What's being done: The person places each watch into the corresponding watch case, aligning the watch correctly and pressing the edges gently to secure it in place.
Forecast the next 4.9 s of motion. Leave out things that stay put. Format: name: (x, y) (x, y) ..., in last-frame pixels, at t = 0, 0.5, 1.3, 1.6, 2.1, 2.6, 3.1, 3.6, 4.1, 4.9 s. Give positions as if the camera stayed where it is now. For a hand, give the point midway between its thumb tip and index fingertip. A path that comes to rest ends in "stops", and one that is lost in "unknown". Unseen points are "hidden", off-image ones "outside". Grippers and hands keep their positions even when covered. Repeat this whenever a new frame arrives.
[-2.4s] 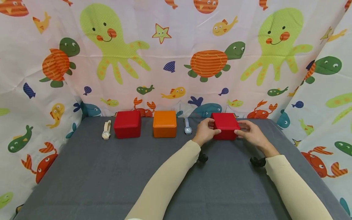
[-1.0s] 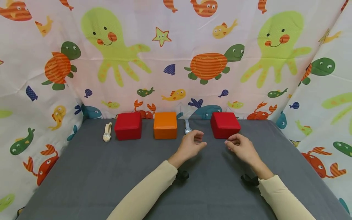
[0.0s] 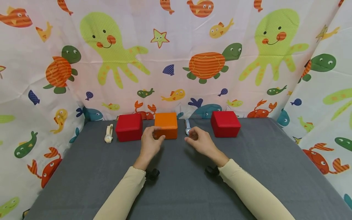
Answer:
orange watch case: (166, 125) (166, 125) (166, 126) (166, 129) (166, 134) stops
left hand: (165, 132) (160, 129) (159, 129) (160, 132) (160, 139) stops
right hand: (188, 136) (177, 130) (175, 128) (176, 130) (176, 136) (176, 139) (176, 140) (178, 138) (176, 137) (176, 139)

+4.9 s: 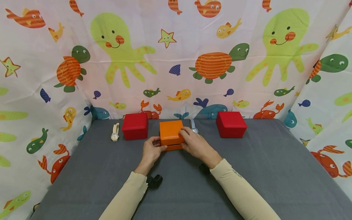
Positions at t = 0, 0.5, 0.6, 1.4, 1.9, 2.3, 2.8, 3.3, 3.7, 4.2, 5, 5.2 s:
right hand: (181, 139) (181, 140) (181, 141) (182, 140) (181, 136) (181, 132) (180, 125) (179, 118) (178, 111) (178, 109) (189, 112) (191, 114)

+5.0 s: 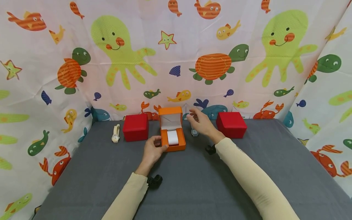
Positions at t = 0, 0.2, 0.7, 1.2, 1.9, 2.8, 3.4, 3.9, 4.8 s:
light blue wristwatch: (195, 132) (195, 132) (195, 132) (195, 132) (195, 130) (194, 131) (193, 132) (193, 132) (188, 138)
white watch cushion: (173, 137) (173, 137) (173, 137) (173, 137) (173, 137) (174, 136) (176, 135) (180, 137) (178, 138)
left hand: (166, 140) (166, 138) (172, 135) (174, 136) (175, 137) (175, 136) (176, 135) (179, 137) (178, 137)
right hand: (189, 113) (192, 115) (196, 123) (196, 127) (194, 129) (194, 128) (193, 131) (193, 130) (187, 135)

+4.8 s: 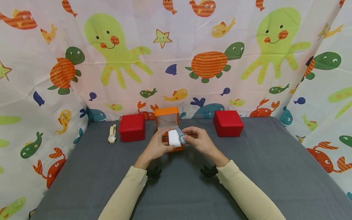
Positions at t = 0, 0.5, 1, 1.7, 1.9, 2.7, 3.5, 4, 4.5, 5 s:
right hand: (184, 134) (182, 136) (181, 135) (183, 133) (183, 133) (184, 137) (184, 139) (183, 140) (184, 142) (183, 142)

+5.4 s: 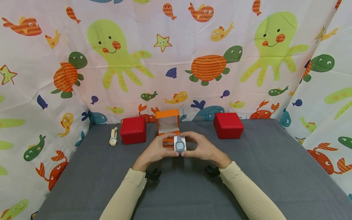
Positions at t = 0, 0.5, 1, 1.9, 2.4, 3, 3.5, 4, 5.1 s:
light blue wristwatch: (180, 146) (180, 143) (181, 140) (178, 141) (170, 137) (170, 137) (171, 137) (171, 139) (173, 141)
white watch cushion: (180, 144) (181, 142) (181, 142) (179, 143) (170, 140) (171, 140) (171, 140) (172, 141) (172, 142)
left hand: (180, 144) (179, 142) (181, 141) (178, 141) (170, 138) (171, 139) (171, 139) (171, 140) (166, 142)
right hand: (182, 144) (182, 144) (183, 140) (181, 142) (173, 138) (174, 138) (174, 138) (174, 139) (173, 112)

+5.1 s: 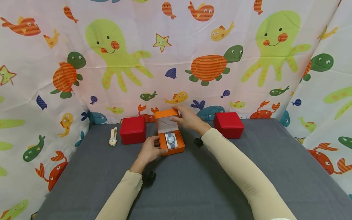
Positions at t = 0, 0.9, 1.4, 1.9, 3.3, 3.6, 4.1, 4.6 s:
orange watch case: (169, 134) (170, 136) (171, 138) (171, 139) (171, 140) (172, 140) (172, 139) (176, 132)
left hand: (165, 143) (165, 143) (165, 143) (165, 144) (165, 144) (165, 143) (164, 141) (170, 132)
right hand: (173, 112) (174, 119) (176, 126) (179, 137) (181, 140) (184, 140) (183, 140) (187, 133)

